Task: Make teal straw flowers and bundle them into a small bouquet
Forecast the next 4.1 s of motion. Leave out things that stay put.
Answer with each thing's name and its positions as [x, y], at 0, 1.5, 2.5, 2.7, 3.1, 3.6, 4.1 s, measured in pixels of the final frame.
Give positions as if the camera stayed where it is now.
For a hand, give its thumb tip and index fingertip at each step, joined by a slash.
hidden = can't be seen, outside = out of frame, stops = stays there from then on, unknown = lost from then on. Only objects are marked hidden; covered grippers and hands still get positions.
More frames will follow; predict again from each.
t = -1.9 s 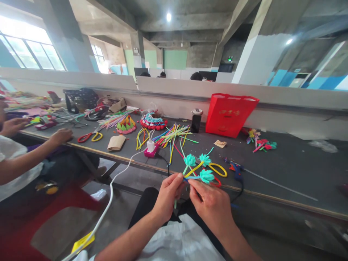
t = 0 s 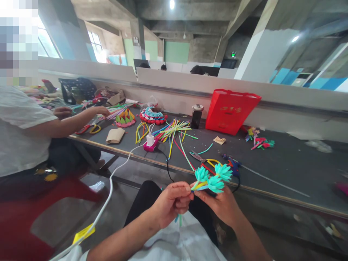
bunch of teal straw flowers: [204, 182] [204, 176] [204, 175] [200, 169] [198, 169] [207, 178] [208, 185]
long blue straw: hidden [208, 213] [212, 216] [211, 216] [209, 221] [222, 228] [225, 229]
left hand: [192, 191]/[189, 198] [192, 186]/[191, 197] [192, 185]/[192, 188] [192, 184]/[193, 185] [189, 180]/[189, 184] [191, 190]/[190, 197] [194, 200]/[192, 206]
right hand: [196, 191]/[191, 188] [194, 183]/[191, 181] [197, 180]/[199, 186] [196, 180]/[198, 184] [192, 185]/[190, 181] [196, 190]/[191, 187] [196, 195]/[192, 197]

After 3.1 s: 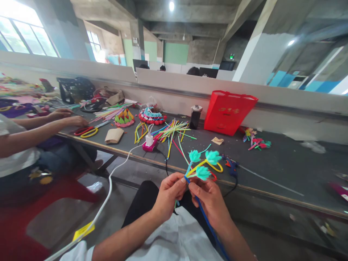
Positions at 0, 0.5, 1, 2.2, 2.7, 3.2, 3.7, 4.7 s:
bunch of teal straw flowers: [196, 168] [205, 177] [206, 184] [209, 180] [206, 175] [203, 176] [202, 175] [198, 170]
long blue straw: [207, 219] [219, 226] [222, 227] [217, 234] [212, 231] [212, 231] [212, 226] [211, 218]
left hand: [187, 179]/[188, 183] [189, 189]/[188, 196] [192, 198]/[190, 205] [195, 191]/[192, 197] [190, 187]/[192, 190] [189, 195]/[188, 200] [193, 186]/[193, 189] [186, 179]/[182, 184]
right hand: [191, 184]/[189, 181] [194, 189]/[189, 186] [194, 194]/[190, 196] [196, 189]/[197, 195] [194, 188]/[191, 187] [194, 192]/[193, 197] [195, 185]/[194, 190] [195, 186]/[192, 185]

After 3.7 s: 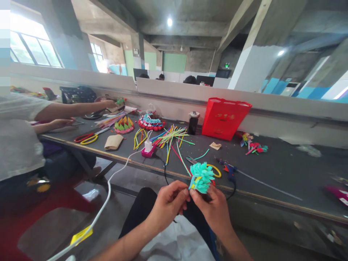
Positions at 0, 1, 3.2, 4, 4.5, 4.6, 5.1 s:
bunch of teal straw flowers: [200, 180] [195, 175] [201, 181] [202, 183] [203, 180] [203, 180] [201, 198]
long blue straw: [209, 231] [208, 222] [210, 234] [209, 237] [214, 240] [214, 240] [192, 207]
left hand: [190, 191]/[191, 194] [183, 183]/[180, 190] [186, 192]/[184, 197] [184, 190]/[189, 185] [185, 190]/[189, 193] [185, 190]/[188, 194] [190, 209]/[190, 215]
right hand: [193, 190]/[192, 195] [192, 191]/[189, 190] [193, 193]/[200, 208] [190, 188]/[187, 187] [191, 189]/[188, 190] [190, 189]/[187, 190] [193, 204]/[191, 202]

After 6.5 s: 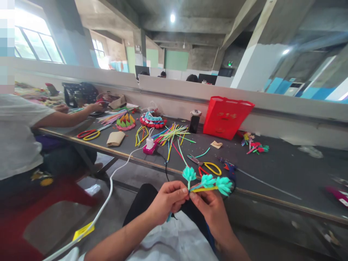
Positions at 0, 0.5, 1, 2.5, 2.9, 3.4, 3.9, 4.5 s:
bunch of teal straw flowers: [202, 186] [202, 180] [205, 183] [201, 184] [196, 182] [192, 182] [197, 187] [193, 188]
long blue straw: [208, 232] [189, 187] hidden hidden hidden hidden hidden [193, 227]
left hand: [189, 190]/[185, 199] [187, 190]/[190, 187] [185, 191]/[190, 191] [191, 191]/[187, 202] [188, 191]/[185, 197] [183, 188]/[179, 196] [184, 197]/[184, 202] [182, 195]/[180, 203]
right hand: [191, 193]/[190, 200] [191, 187]/[191, 194] [192, 190]/[191, 193] [193, 193]/[190, 195] [189, 190]/[187, 191] [186, 190]/[183, 188] [186, 190]/[193, 202] [187, 196]/[185, 194]

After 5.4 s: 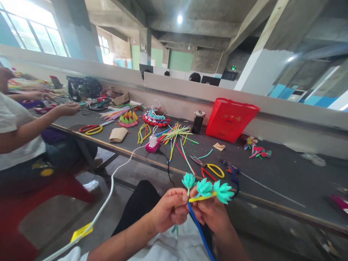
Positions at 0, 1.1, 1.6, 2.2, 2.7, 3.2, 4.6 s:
bunch of teal straw flowers: [202, 191] [196, 190] [197, 193] [202, 193] [194, 178] [189, 165] [208, 180]
long blue straw: hidden [202, 230] [200, 230] [199, 235] [202, 223] [204, 210] [212, 221]
left hand: [189, 199]/[184, 205] [191, 201]/[193, 209] [189, 204]/[192, 210] [192, 206]/[196, 205] [185, 188]/[180, 200] [185, 174]/[183, 181] [193, 189]/[188, 194]

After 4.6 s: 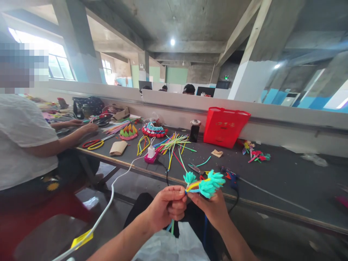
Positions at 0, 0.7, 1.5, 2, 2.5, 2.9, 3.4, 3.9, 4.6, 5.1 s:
bunch of teal straw flowers: [200, 186] [203, 185] [201, 192] [199, 186] [199, 194] [194, 192] [192, 191] [186, 184] [180, 162] [176, 150]
long blue straw: [206, 226] [187, 187] [211, 238] [205, 233] [200, 229] [200, 232] [201, 232] [202, 225] [204, 185] [195, 165]
left hand: [186, 195]/[182, 201] [183, 192]/[189, 189] [189, 198]/[188, 201] [185, 198]/[188, 203] [189, 200]/[190, 204] [189, 199]/[189, 204] [190, 198]/[191, 202] [183, 191]/[182, 192] [179, 168]/[177, 171] [176, 154]/[174, 156]
right hand: [189, 192]/[187, 192] [190, 190]/[188, 187] [193, 194]/[193, 199] [190, 196]/[189, 200] [191, 193]/[190, 193] [189, 197]/[185, 197] [189, 195]/[183, 197] [195, 193]/[192, 193] [196, 173]/[193, 176] [189, 173]/[188, 176]

